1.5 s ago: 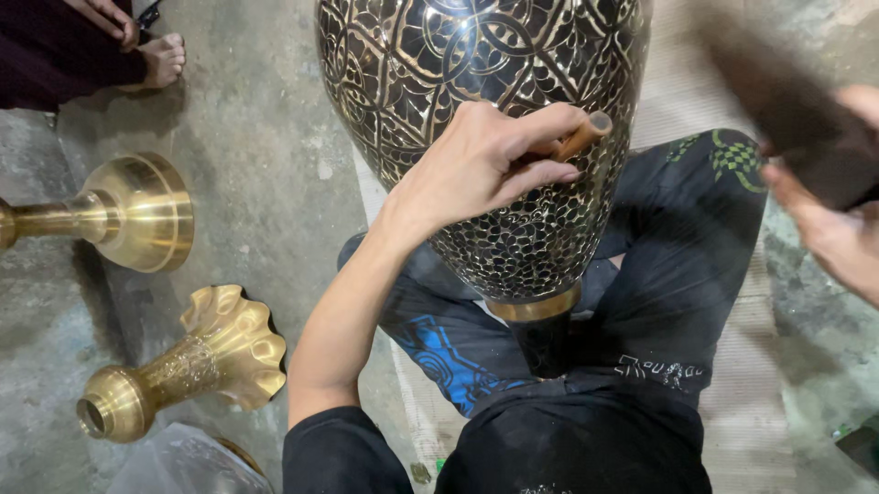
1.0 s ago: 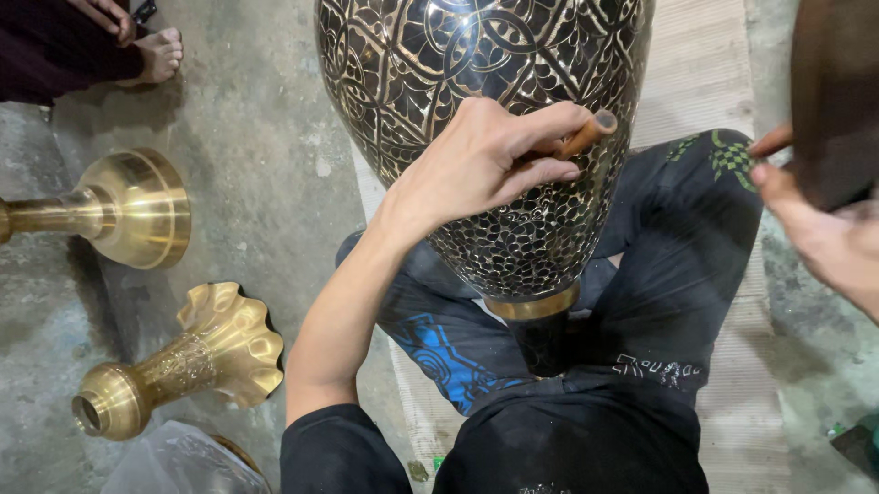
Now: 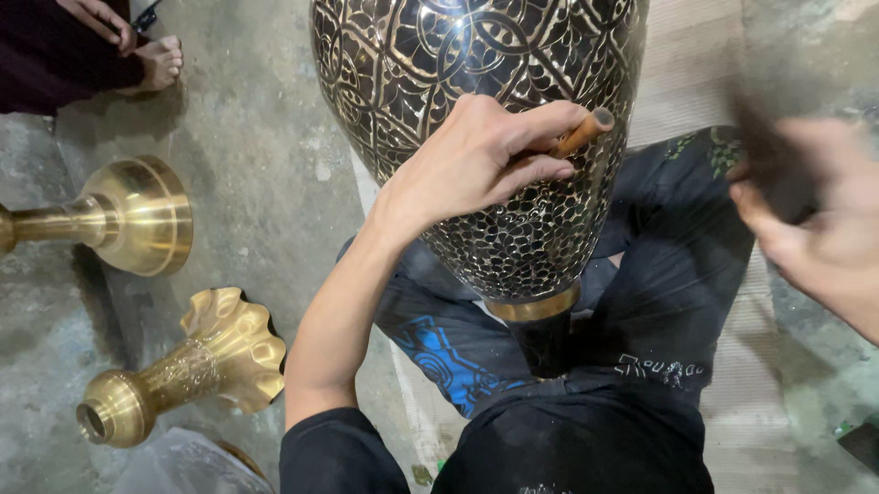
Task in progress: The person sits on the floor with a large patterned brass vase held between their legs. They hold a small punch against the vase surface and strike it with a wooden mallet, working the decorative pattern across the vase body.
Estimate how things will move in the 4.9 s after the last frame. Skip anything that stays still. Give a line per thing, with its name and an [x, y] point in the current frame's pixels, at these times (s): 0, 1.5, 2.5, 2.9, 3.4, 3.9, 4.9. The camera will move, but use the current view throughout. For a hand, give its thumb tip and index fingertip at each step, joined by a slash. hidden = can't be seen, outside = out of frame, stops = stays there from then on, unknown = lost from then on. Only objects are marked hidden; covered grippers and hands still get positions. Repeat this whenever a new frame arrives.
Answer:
small orange-handled punch: [584, 133] [617, 154] [558, 157] [565, 156] stops
flat wooden mallet: [772, 151] [711, 185] [674, 187] [712, 159] [750, 143] [833, 135] [759, 141]
left hand: [573, 173]/[595, 121] [593, 187]/[589, 149] [551, 191]/[574, 137] [553, 192]/[574, 137] [555, 191]/[573, 134] [555, 191]/[578, 140] [556, 190]/[579, 131]
right hand: [751, 202]/[753, 166] [715, 239]/[749, 204] [709, 245]/[723, 197] [755, 221]/[776, 166] [777, 192]/[771, 171] [774, 194]/[780, 182] [763, 187]/[768, 186]

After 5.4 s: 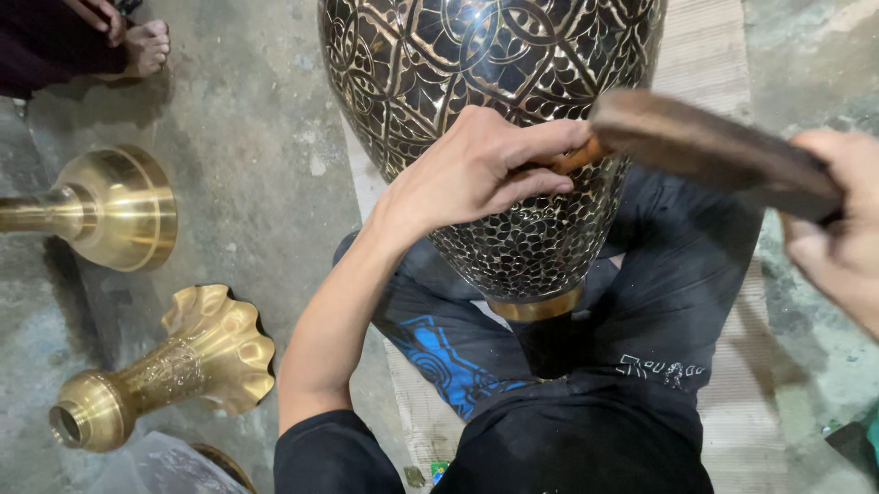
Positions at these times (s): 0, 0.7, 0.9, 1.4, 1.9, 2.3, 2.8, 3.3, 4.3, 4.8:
small orange-handled punch: [582, 155] [590, 151] [587, 149] [586, 139] [598, 144] [599, 142] [594, 173] [592, 181] stops
flat wooden mallet: [721, 154] [802, 157] [786, 147] [845, 151] [768, 136] [837, 148] [689, 177] [726, 195] [740, 201] [710, 207]
left hand: [566, 187]/[584, 144] [570, 184]/[601, 121] [567, 182]/[596, 124] [570, 175]/[593, 126] [581, 179]/[604, 126] [580, 178]/[600, 131] [581, 207]/[607, 163] [581, 210]/[606, 169] [579, 212]/[610, 173] [580, 213]/[615, 172]
right hand: [778, 203]/[777, 177] [776, 209]/[777, 174] [766, 217]/[770, 169] [760, 189]/[773, 181] [790, 179]/[788, 154] [774, 215]/[778, 188] [720, 244]/[733, 184] [759, 232]/[786, 208] [752, 229]/[777, 200] [740, 235]/[762, 217]

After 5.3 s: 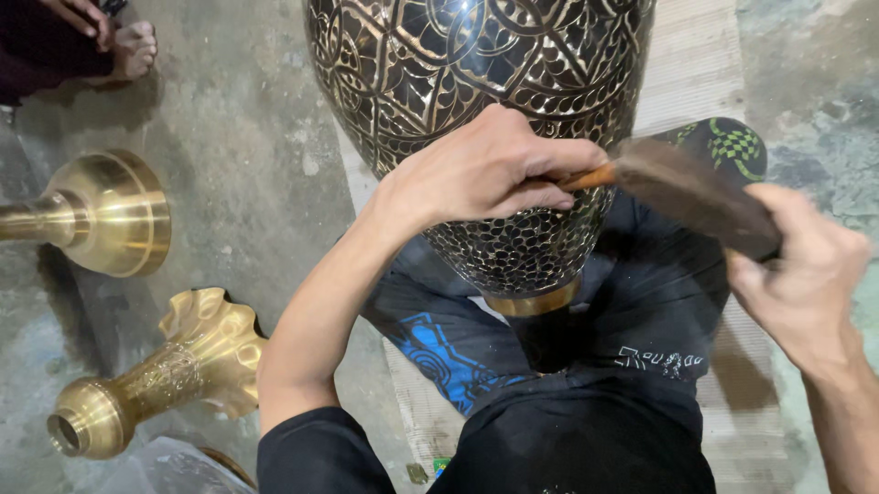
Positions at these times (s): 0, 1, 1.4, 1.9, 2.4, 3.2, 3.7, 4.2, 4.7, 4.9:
small orange-handled punch: [589, 177] [603, 176] [603, 174] [598, 159] [603, 168] [505, 172] [509, 178] stops
flat wooden mallet: [700, 196] [790, 212] [819, 195] [682, 180] [808, 211] [670, 160] [702, 115] [662, 151] [650, 148] [642, 145]
left hand: [575, 208]/[607, 169] [577, 206]/[617, 167] [578, 202]/[619, 162] [580, 193]/[607, 149] [574, 199]/[609, 163] [530, 177]/[520, 156] [533, 180]/[521, 170] [523, 186]/[512, 173] [531, 182]/[517, 175] [536, 184]/[524, 177]
right hand: [734, 226]/[763, 203] [733, 235]/[760, 213] [731, 230]/[765, 210] [716, 238]/[732, 190] [744, 242]/[765, 219] [712, 220]/[720, 150] [785, 163]/[770, 90] [800, 139]/[748, 86] [811, 146]/[746, 89] [806, 155]/[752, 85]

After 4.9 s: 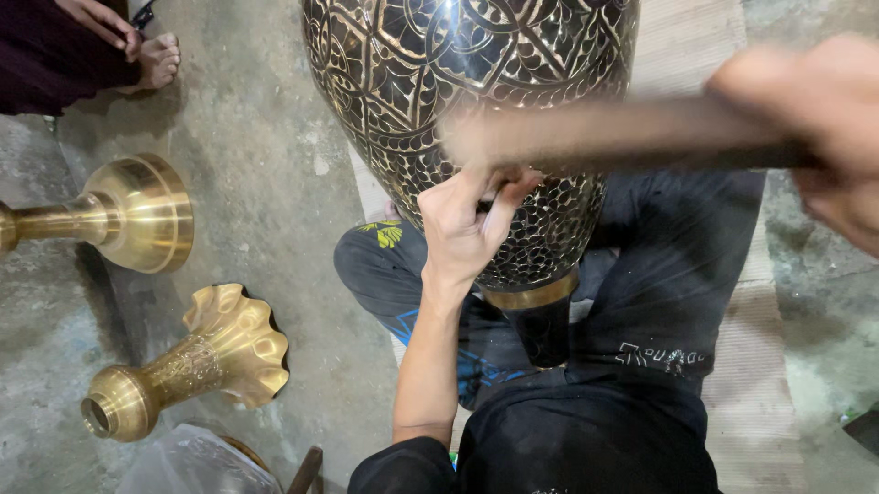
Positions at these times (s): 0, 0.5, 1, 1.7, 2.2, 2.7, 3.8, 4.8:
small orange-handled punch: [505, 174] [508, 165] [511, 166] [519, 167] [510, 167] [501, 167] [593, 150] [605, 161]
flat wooden mallet: [639, 137] [693, 66] [663, 75] [629, 123] [626, 133] [662, 97] [664, 171] [709, 223]
left hand: [528, 178]/[516, 171] [525, 172]/[511, 160] [526, 170]/[514, 155] [525, 175]/[523, 161] [528, 182]/[526, 177] [513, 171]/[511, 163] [577, 185]/[607, 136] [576, 193]/[596, 159]
right hand: [809, 145]/[747, 73] [759, 144]/[735, 60] [801, 134]/[722, 56] [774, 131]/[730, 55] [804, 134]/[726, 62] [794, 120]/[744, 54] [689, 241]/[705, 181] [703, 260]/[733, 217]

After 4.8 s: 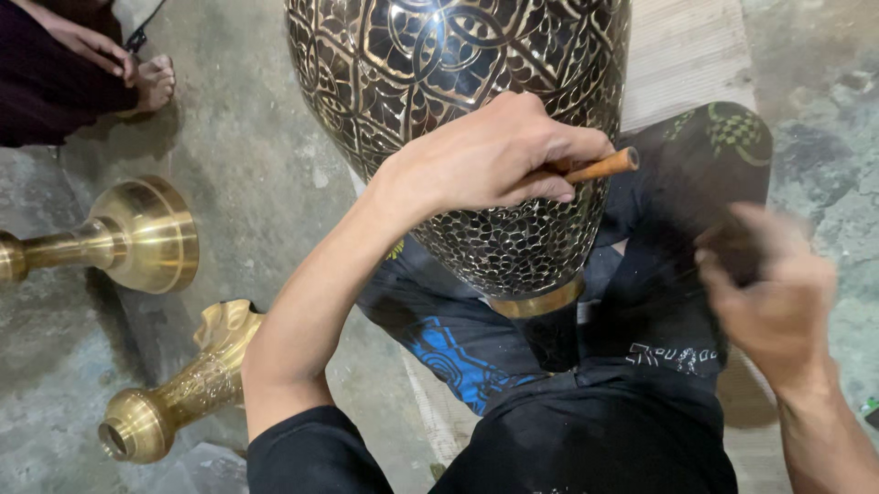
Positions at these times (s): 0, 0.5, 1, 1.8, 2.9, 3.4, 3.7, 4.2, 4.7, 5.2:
small orange-handled punch: [603, 166] [599, 162] [605, 157] [610, 153] [611, 156] [613, 151] [605, 160] [442, 210] [503, 301] [471, 279]
flat wooden mallet: [714, 220] [686, 193] [718, 191] [741, 193] [816, 201] [822, 203] [707, 201] [719, 199] [665, 234] [665, 233]
left hand: [576, 200]/[594, 165] [575, 196]/[597, 155] [585, 193]/[606, 150] [587, 189]/[610, 149] [593, 187]/[618, 149] [589, 184]/[616, 146] [580, 192]/[609, 154] [480, 214]/[466, 196] [506, 267]/[546, 278] [475, 244]/[491, 233]
right hand: [710, 256]/[739, 212] [706, 245]/[728, 191] [736, 236]/[760, 196] [725, 223]/[753, 204] [717, 226]/[741, 216] [726, 223]/[751, 216] [725, 224]/[750, 200] [676, 253]/[711, 217] [639, 251]/[684, 201] [640, 246]/[689, 196]

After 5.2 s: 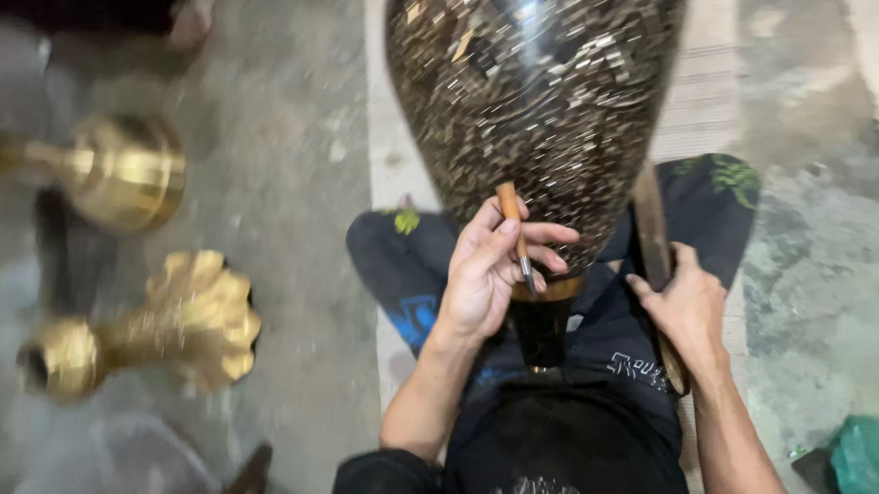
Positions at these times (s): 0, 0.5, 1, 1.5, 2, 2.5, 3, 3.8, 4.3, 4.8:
small orange-handled punch: [515, 231] [390, 379] [406, 416] [406, 416] [406, 383] [407, 345] [408, 301] [486, 161] [493, 107] [634, 78]
flat wooden mallet: [655, 261] [669, 250] [685, 269] [647, 285] [622, 282] [622, 282] [628, 271] [830, 285] [702, 243] [730, 211]
left hand: [508, 216]/[522, 211] [396, 372]/[386, 370] [465, 409]/[432, 388] [458, 406]/[418, 387] [421, 384]/[386, 370] [411, 384]/[397, 379] [415, 280]/[411, 277] [488, 174]/[481, 164] [522, 147]/[499, 104] [623, 131]/[632, 67]
right hand: [628, 272]/[677, 236] [643, 275]/[685, 244] [669, 290]/[699, 258] [658, 302]/[698, 264] [668, 417]/[731, 403] [692, 343]/[760, 326] [588, 280]/[638, 217] [744, 277]/[779, 274] [641, 274]/[659, 271] [642, 255]/[666, 255]

